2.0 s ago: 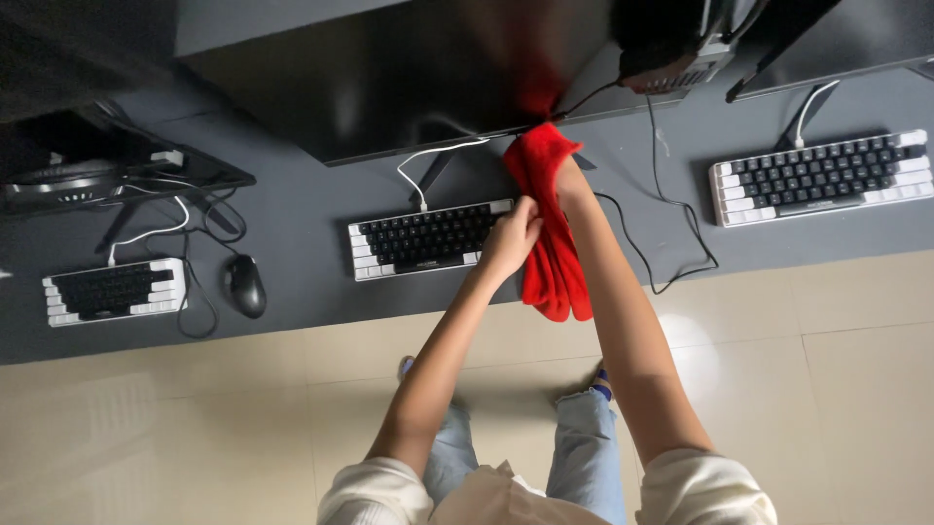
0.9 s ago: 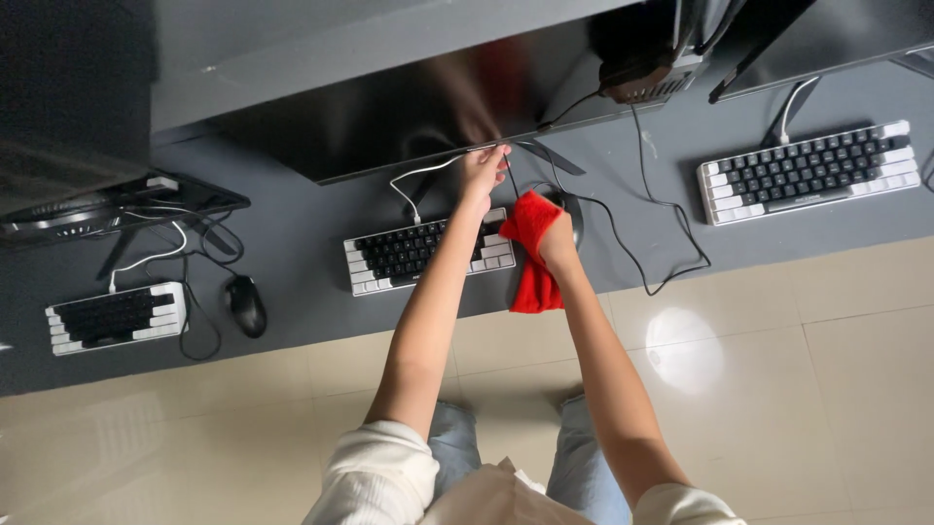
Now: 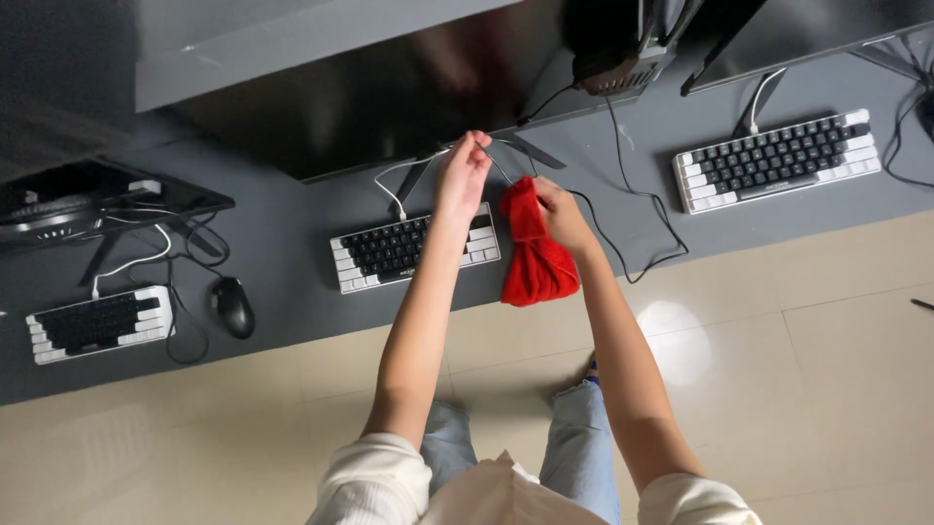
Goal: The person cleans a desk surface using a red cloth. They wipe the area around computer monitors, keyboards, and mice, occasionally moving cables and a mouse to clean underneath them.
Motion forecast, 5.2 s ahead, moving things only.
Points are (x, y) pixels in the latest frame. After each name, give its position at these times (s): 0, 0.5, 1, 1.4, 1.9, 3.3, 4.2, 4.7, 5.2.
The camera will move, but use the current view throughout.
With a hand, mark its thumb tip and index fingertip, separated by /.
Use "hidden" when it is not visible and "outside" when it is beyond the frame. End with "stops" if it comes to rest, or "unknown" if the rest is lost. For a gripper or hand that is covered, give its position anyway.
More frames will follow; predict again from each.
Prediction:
red cloth: (536, 251) (536, 249) (535, 254) (536, 255) (559, 236) (579, 203) (566, 213) (549, 236) (554, 239)
black mouse cable: (496, 163) (487, 164) (516, 175) (508, 178) (509, 185) (517, 189) (473, 192) (442, 193) (442, 193)
left hand: (467, 134)/(477, 136) (517, 175)/(520, 160) (499, 158)/(511, 158) (476, 154)/(490, 149) (478, 166)/(490, 163) (497, 126)/(475, 126) (526, 171)/(523, 172) (528, 197)/(530, 192) (486, 138)/(487, 144)
right hand: (526, 202)/(521, 195) (535, 193)/(525, 182) (530, 213)/(528, 202) (542, 219)/(539, 208) (591, 197)/(586, 183) (611, 151)/(585, 147) (583, 151)/(571, 143) (513, 148)/(513, 152) (518, 152)/(519, 148)

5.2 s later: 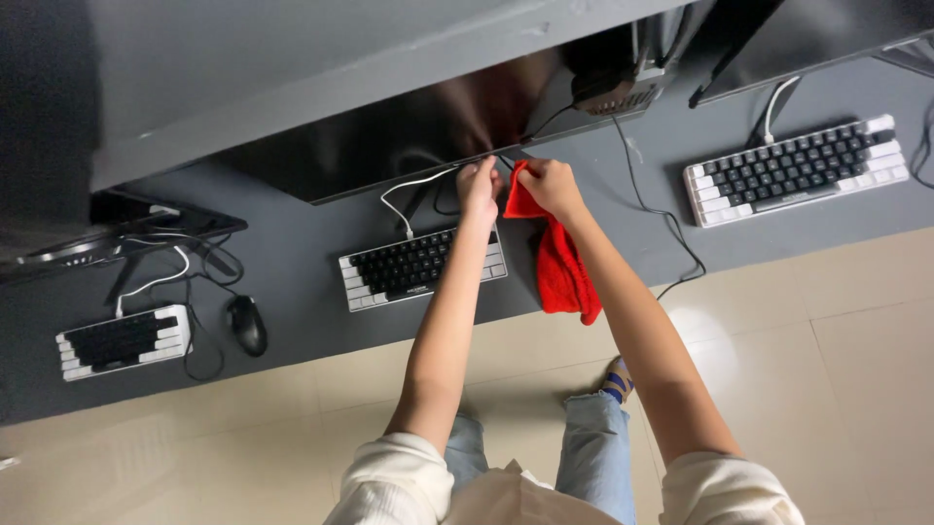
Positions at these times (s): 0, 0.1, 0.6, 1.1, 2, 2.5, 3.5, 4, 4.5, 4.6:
red cloth: (559, 255) (561, 260) (581, 280) (577, 297) (608, 340) (548, 348) (537, 310) (543, 319) (535, 266) (532, 254)
black headset cable: (673, 226) (669, 228) (670, 236) (664, 259) (593, 294) (564, 320) (522, 279) (544, 274) (516, 314) (518, 314)
left hand: (490, 155)/(491, 161) (487, 155)/(486, 160) (484, 159)/(484, 159) (511, 192)/(523, 197) (544, 303)/(577, 295) (433, 309)/(452, 333) (480, 310)/(506, 314) (519, 311)/(534, 323) (542, 330)/(542, 318) (540, 336)/(539, 327)
right hand: (522, 169)/(524, 165) (528, 176)/(529, 171) (567, 226)/(565, 232) (569, 249)/(564, 261) (595, 325)/(583, 329) (567, 346)/(565, 346) (546, 309)/(540, 300) (543, 296)/(534, 297) (536, 210)/(526, 216) (527, 188)/(520, 193)

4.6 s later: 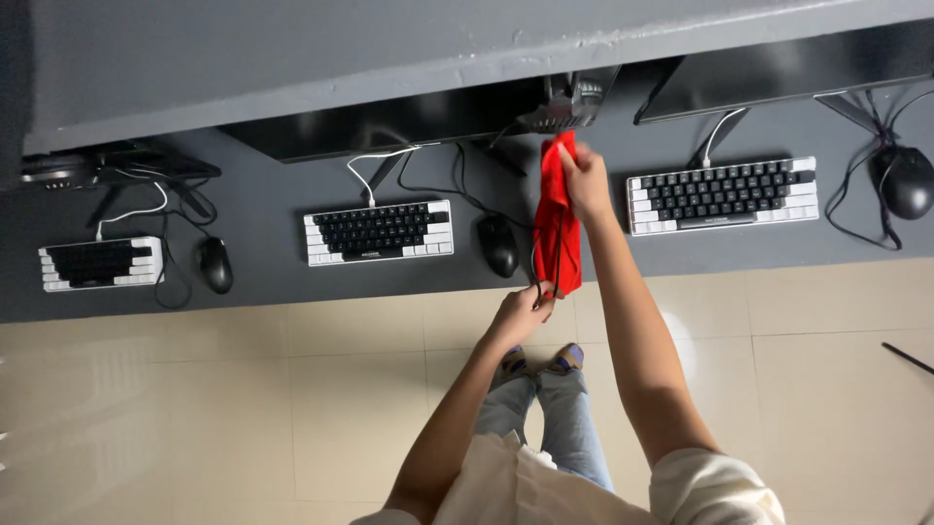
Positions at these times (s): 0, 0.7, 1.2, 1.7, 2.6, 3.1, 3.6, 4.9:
red cloth: (556, 216) (552, 205) (582, 231) (591, 307) (544, 189) (521, 175) (516, 185) (525, 204)
black headset cable: (539, 270) (539, 216) (521, 206) (282, 223) stops
white keyboard cable: (715, 130) (715, 130) (715, 130) (715, 130) (484, 111) (499, 138) (440, 151) (442, 152)
left hand: (553, 298)/(553, 289) (531, 235)/(524, 223) (526, 221)/(509, 182) (600, 264)/(590, 263) (485, 135)/(472, 102) (496, 152)/(489, 154) (485, 130)/(488, 122) (509, 105)/(507, 112)
right hand: (561, 146)/(552, 150) (571, 125)/(558, 115) (640, 216)/(615, 196) (615, 292)/(595, 275) (574, 144)/(548, 133) (516, 113)/(511, 98) (497, 106)/(499, 99) (472, 145)/(480, 127)

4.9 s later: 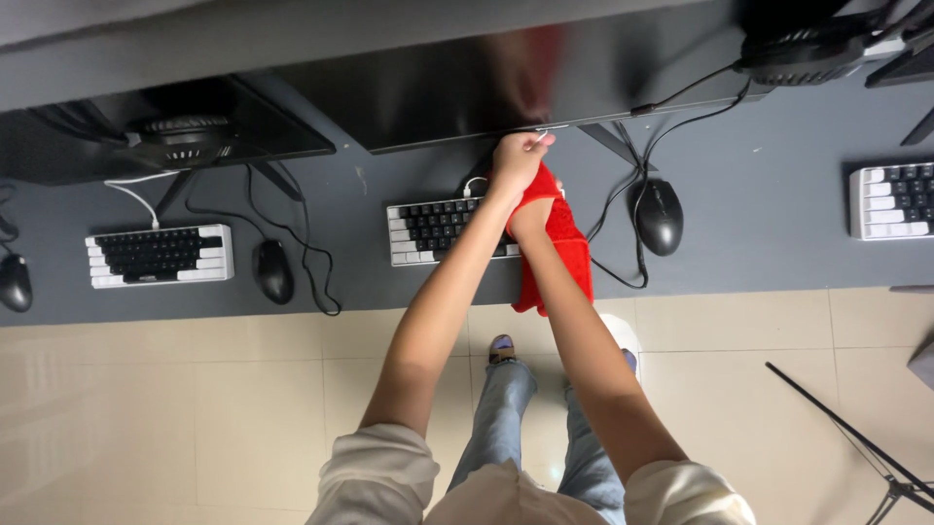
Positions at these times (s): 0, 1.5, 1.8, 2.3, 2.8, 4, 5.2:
red cloth: (559, 241) (573, 251) (668, 299) (693, 293) (631, 275) (650, 252) (558, 205)
black mouse cable: (628, 146) (628, 146) (610, 159) (601, 163) (572, 191) (559, 204) (529, 236)
left hand: (548, 138)/(545, 144) (550, 171)/(555, 167) (600, 151)/(598, 142) (586, 137)/(591, 136) (563, 174)/(572, 175) (518, 206)/(530, 203) (529, 149)/(526, 158)
right hand: (506, 177)/(516, 159) (587, 228)/(586, 204) (665, 279)/(669, 254) (698, 278)/(696, 258) (620, 297)/(628, 264) (672, 244)/(655, 228) (545, 157)/(542, 146)

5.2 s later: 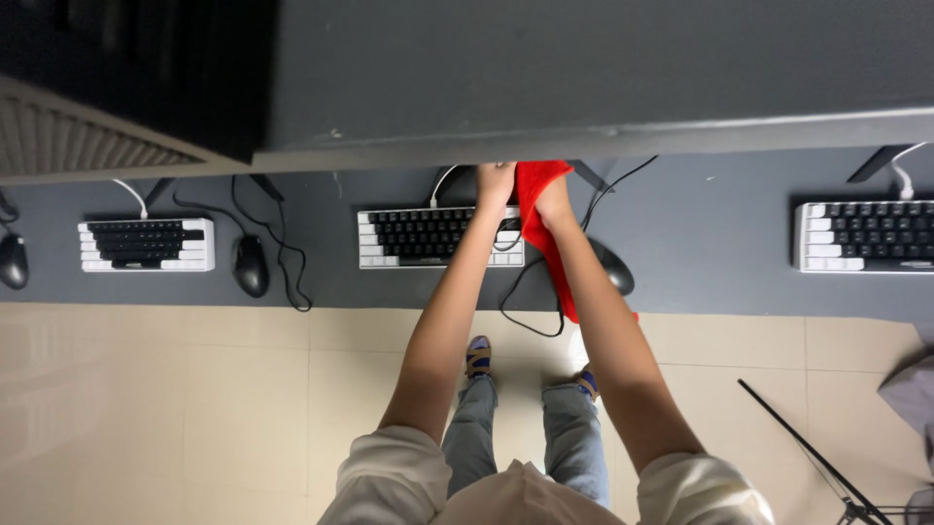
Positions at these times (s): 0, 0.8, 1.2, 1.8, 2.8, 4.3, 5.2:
red cloth: (539, 211) (539, 233) (556, 240) (563, 231) (576, 233) (584, 305) (568, 293)
large black wired mouse: (613, 270) (613, 270) (613, 270) (613, 270) (613, 270) (569, 268) (545, 263)
black mouse cable: (508, 241) (527, 160) (522, 149) (520, 148) (501, 189) (520, 201) (512, 230)
left hand: (515, 153)/(512, 161) (509, 144)/(515, 145) (521, 159)/(528, 157) (535, 164)/(544, 161) (524, 189)/(539, 182) (506, 200)/(517, 197) (526, 230)/(541, 233)
right hand: (528, 162)/(527, 151) (519, 207)/(521, 197) (533, 193)/(535, 175) (544, 189)/(540, 174) (587, 206)/(587, 189) (582, 289)/(592, 262) (581, 267)/(569, 269)

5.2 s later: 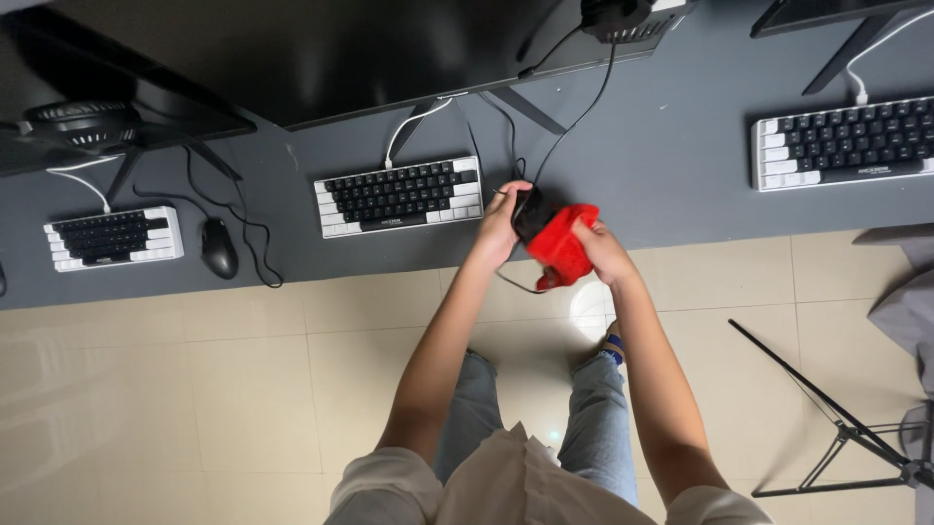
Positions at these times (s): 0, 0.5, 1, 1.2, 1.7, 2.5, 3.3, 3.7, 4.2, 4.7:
red cloth: (563, 245) (574, 250) (598, 229) (613, 232) (521, 262) (564, 256) (555, 258) (526, 261) (535, 255) (551, 268)
large black wired mouse: (534, 216) (539, 210) (527, 220) (527, 220) (523, 218) (548, 214) (541, 218) (522, 222) (510, 224) (510, 224)
black mouse cable: (496, 187) (491, 178) (499, 175) (495, 167) (498, 164) (530, 156) (503, 167) (515, 161) (517, 160) (505, 166)
black headset cable: (544, 163) (558, 140) (585, 158) (584, 184) stops
left hand: (512, 185)/(528, 186) (502, 180)/(518, 182) (514, 176)/(528, 168) (504, 163)/(517, 153) (503, 161)/(514, 151) (513, 157)/(534, 145) (494, 172)/(511, 160) (501, 159)/(523, 150) (476, 157)/(498, 150) (471, 159)/(493, 155)
right hand: (572, 216)/(561, 220) (578, 226)/(571, 228) (612, 192)/(603, 199) (623, 201)/(628, 196) (506, 260)/(546, 202) (568, 230)/(570, 213) (544, 249)/(564, 209) (518, 253)/(543, 216) (544, 249)/(577, 212) (555, 234)/(567, 218)

